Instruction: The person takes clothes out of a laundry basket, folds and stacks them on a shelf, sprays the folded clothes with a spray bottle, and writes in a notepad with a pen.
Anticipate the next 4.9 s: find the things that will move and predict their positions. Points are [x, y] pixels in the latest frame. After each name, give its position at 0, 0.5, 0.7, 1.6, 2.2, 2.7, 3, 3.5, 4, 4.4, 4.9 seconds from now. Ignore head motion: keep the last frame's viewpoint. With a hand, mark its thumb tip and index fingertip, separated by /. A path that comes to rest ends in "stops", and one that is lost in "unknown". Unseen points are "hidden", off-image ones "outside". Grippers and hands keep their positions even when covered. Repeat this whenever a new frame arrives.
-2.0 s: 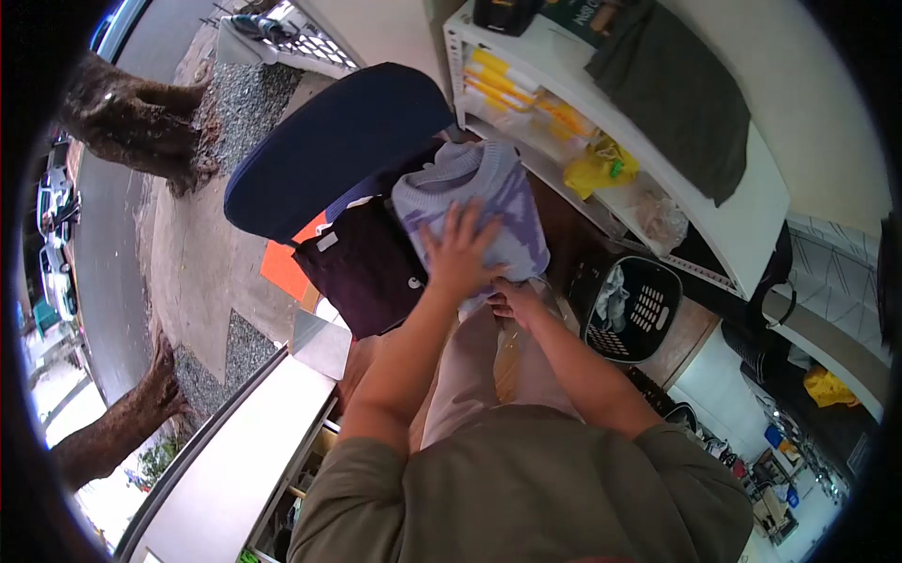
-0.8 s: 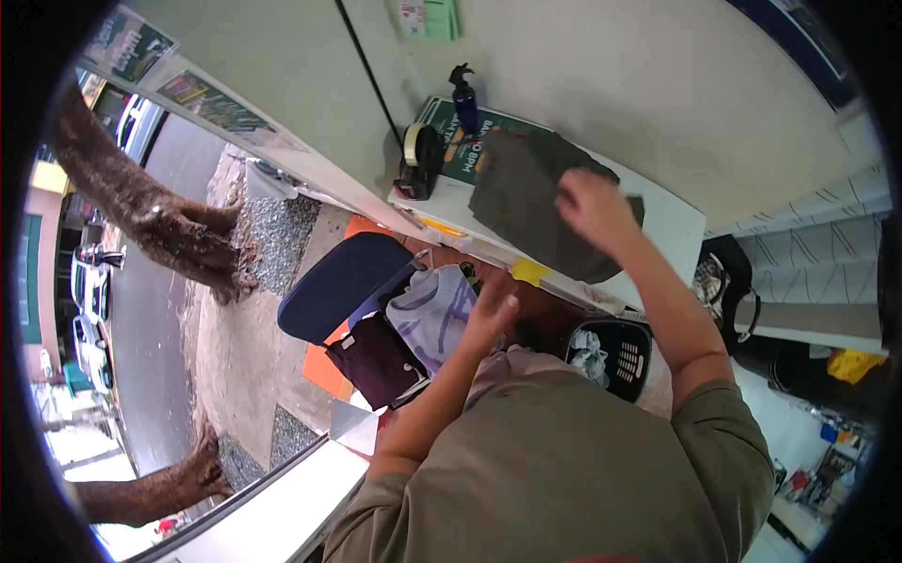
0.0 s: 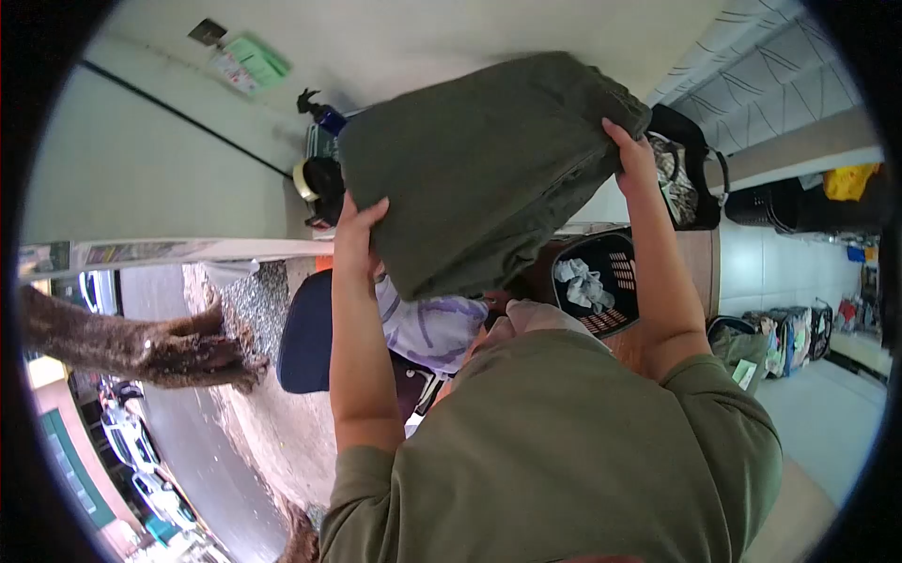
olive green trousers: [486, 169] [526, 151] [529, 151] [517, 146] [531, 159] stops
black laundry basket: [598, 284] [598, 284] [598, 284] [598, 284] [598, 284] [600, 285] [609, 345] [584, 302] [569, 303] [571, 292] [571, 292]
light gray socks: [592, 296] [592, 296] [592, 296] [592, 296] [592, 296] [592, 296] [592, 296] [592, 296] [592, 296] [532, 295] [489, 269]
bunch of white socks: [572, 273] [572, 273] [572, 273] [572, 273] [572, 273] [572, 273] [572, 273] [572, 273] [572, 273] [567, 292] [562, 304]
left hand: [388, 201]/[373, 173] [496, 205]/[500, 181] [486, 194]/[487, 179] [483, 204]/[511, 183] [493, 312]/[498, 298] [531, 382]/[529, 374] [543, 347]/[539, 350] [515, 326]/[500, 323] [496, 316]/[483, 301] [542, 326]/[534, 309] [507, 277]/[496, 254]
right hand: [607, 120]/[608, 115] [563, 241]/[557, 224] [533, 233]/[517, 213] [606, 174]/[612, 158] [620, 313]/[626, 318] [605, 329]/[604, 321] [653, 368]/[652, 359] [658, 314]/[661, 293] [605, 303]/[600, 285] [585, 288]/[580, 266] [554, 290]/[544, 281]

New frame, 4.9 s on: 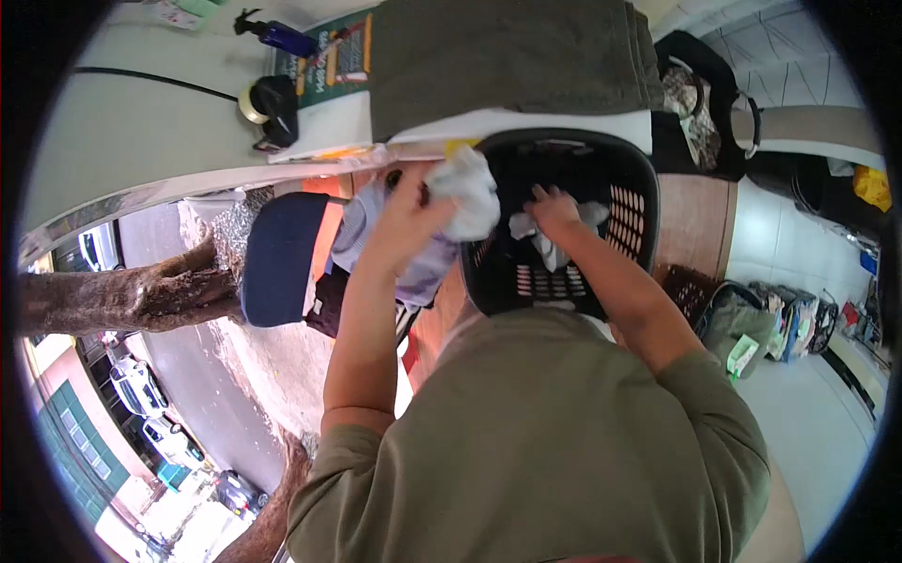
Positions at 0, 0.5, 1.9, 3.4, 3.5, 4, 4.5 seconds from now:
light gray socks: [465, 190] [426, 65] [492, 35] [467, 62] stops
bunch of white socks: [554, 236] [467, 60] [420, 63] stops
white ankle sock: hidden [545, 248] [533, 165] [444, 19] stops
folded navy garment: hidden [527, 214] [527, 214] [543, 225] [547, 231] [559, 235] [604, 229]
left hand: [457, 200]/[449, 170] [409, 60]/[388, 49] [496, 75]/[472, 54] [506, 212]/[507, 223] [516, 208]/[520, 215] [573, 274]/[578, 250] [528, 226]/[528, 204]
right hand: [540, 220]/[530, 208] [481, 54]/[457, 59] [531, 189]/[532, 142] [586, 225]/[570, 213] [599, 226]/[582, 214] [652, 264]/[611, 251] [660, 234]/[667, 195]

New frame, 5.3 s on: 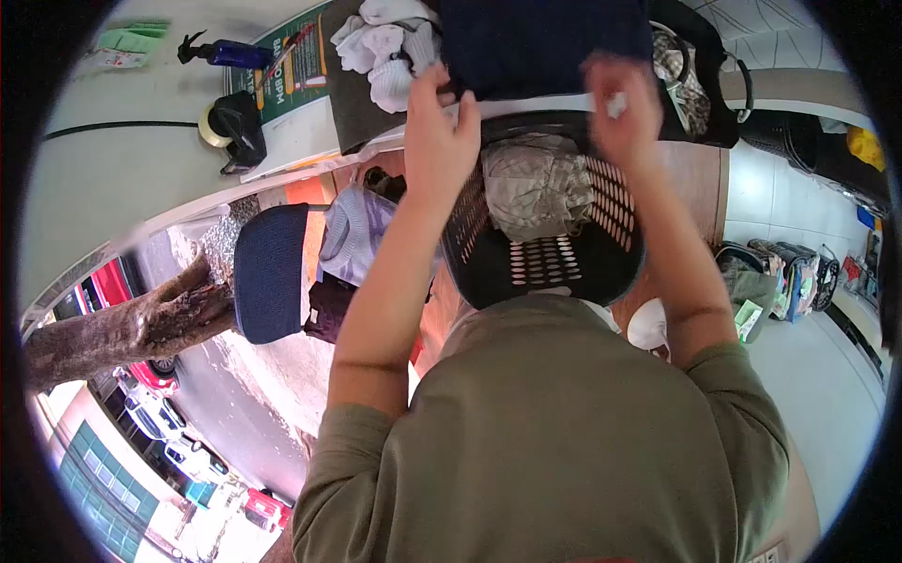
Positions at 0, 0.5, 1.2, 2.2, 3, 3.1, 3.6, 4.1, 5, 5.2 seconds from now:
beige shorts: [536, 186] [536, 183] [489, 237] [377, 63] [388, 60] [378, 58] stops
black shirt with green print: hidden hidden hidden [495, 185] [527, 178] [536, 188] [642, 273] hidden [572, 36] [565, 44]
left hand: [466, 96]/[445, 76] [509, 252]/[510, 242] [496, 210]/[526, 209] [458, 45]/[438, 10] [432, 38]/[408, 5] [451, 70]/[419, 22] [605, 352]/[632, 257] unknown
right hand: [591, 77]/[594, 67] [494, 205]/[511, 189] [519, 338]/[501, 293] [472, 23]/outside [539, 213]/[559, 184] [546, 241]/[556, 203] [643, 348]/[719, 250] unknown

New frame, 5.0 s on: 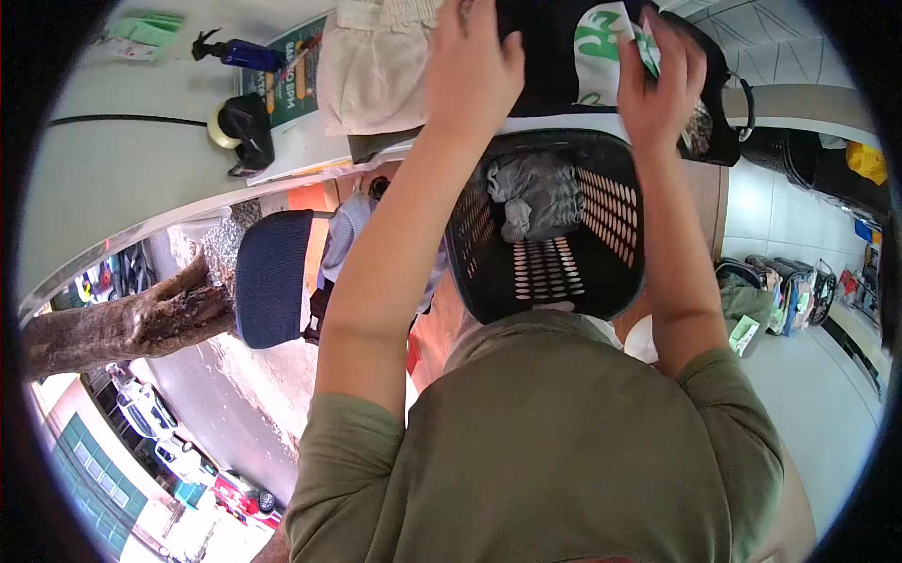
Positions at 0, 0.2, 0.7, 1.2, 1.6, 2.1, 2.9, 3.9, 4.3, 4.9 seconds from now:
gray drawstring shorts: [543, 194] [535, 192] [535, 196] [536, 290] [379, 346] [386, 360] [366, 366] [178, 243] [234, 38] [403, 47]
white socks with dark markings: [507, 200] [507, 200] [507, 200] [507, 200] [502, 189] [501, 204] [451, 43] hidden hidden hidden
left hand: [520, 35]/outside [469, 179]/[480, 158] [487, 254]/[494, 236] [500, 355]/[536, 306] [341, 419]/[322, 362] [330, 425]/[320, 377] [335, 451]/[318, 400] unknown
right hand: [618, 43]/[639, 30] [540, 185]/[551, 172] [543, 205]/[551, 185] [579, 320]/[559, 303] [493, 223]/[509, 196] [483, 201]/[505, 178] [438, 75]/[459, 39] unknown

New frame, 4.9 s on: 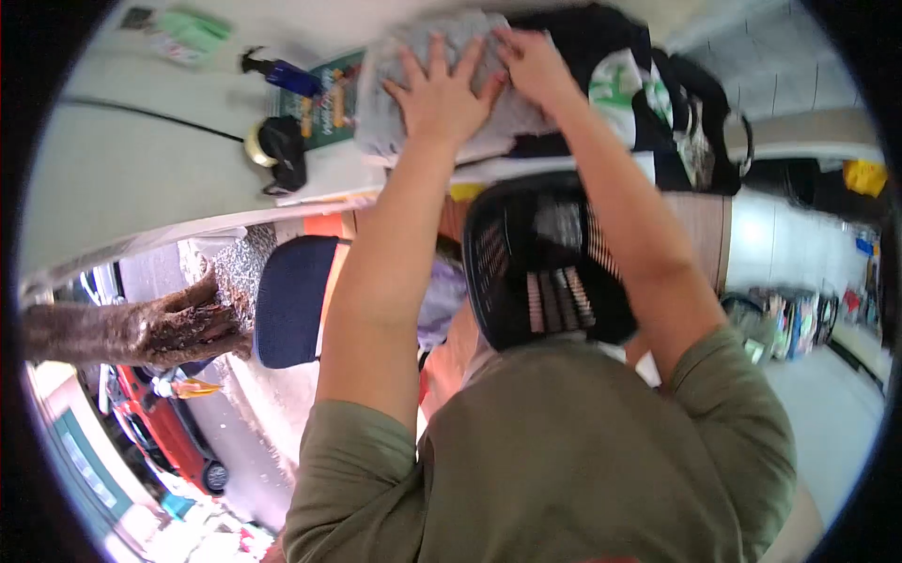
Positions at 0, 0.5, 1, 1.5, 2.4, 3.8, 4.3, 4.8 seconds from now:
gray drawstring shorts: [444, 87] [480, 110] [471, 99] [430, 91] stops
dark Warren boxer briefs: [524, 242] [532, 247] [542, 251] [529, 290] [521, 364] [674, 325] [604, 483] outside
indigo boxer briefs: hidden hidden hidden [509, 323] [630, 361] [278, 361] [500, 494] [388, 12]
gray boxer briefs with dark waistband: [558, 225] [558, 225] [544, 221] [473, 225] [517, 206] [544, 237] stops
left hand: [499, 82]/[481, 46] [499, 87]/[482, 48] [496, 85]/[473, 45] [462, 308]/[514, 271] [528, 294]/[534, 272] [266, 324]/[259, 279] [618, 483]/[627, 423] unknown
right hand: [497, 48]/[494, 34] [547, 237]/[579, 223] [548, 239]/[575, 226] [512, 382]/[518, 312] [702, 332]/[693, 304] [868, 296]/[866, 264] [619, 457]/[635, 405] unknown

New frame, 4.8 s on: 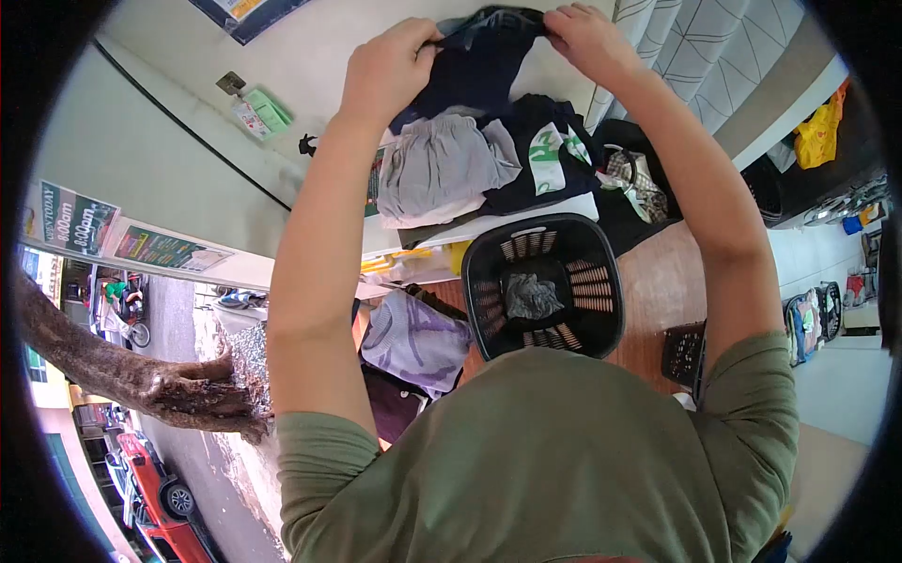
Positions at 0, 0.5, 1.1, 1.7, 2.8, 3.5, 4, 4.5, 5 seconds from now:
dark Warren boxer briefs: [476, 63] [522, 143] [555, 189] stops
indigo boxer briefs: [409, 113] [447, 173] [459, 205] [507, 207] [522, 162] [513, 147] stops
gray boxer briefs with dark waistband: [533, 296] [533, 296] [533, 296] [533, 296] [533, 296] [517, 259] [538, 298] [509, 268] [499, 304]
left hand: [433, 48]/[436, 38] [509, 197]/[505, 184] [462, 139]/[439, 140] [504, 263]/[490, 228] [550, 124]/[529, 97] [512, 282]/[505, 278] [516, 317]/[526, 285] [425, 269]/[428, 245] [505, 285]/[497, 242]
right hand: [554, 39]/[553, 27] [571, 215]/[569, 197] [478, 231]/[472, 199] [591, 196]/[504, 206] [535, 229]/[538, 224] [536, 261]/[530, 266] [530, 302]/[521, 277] [595, 192]/[591, 173] [512, 329]/[516, 302]

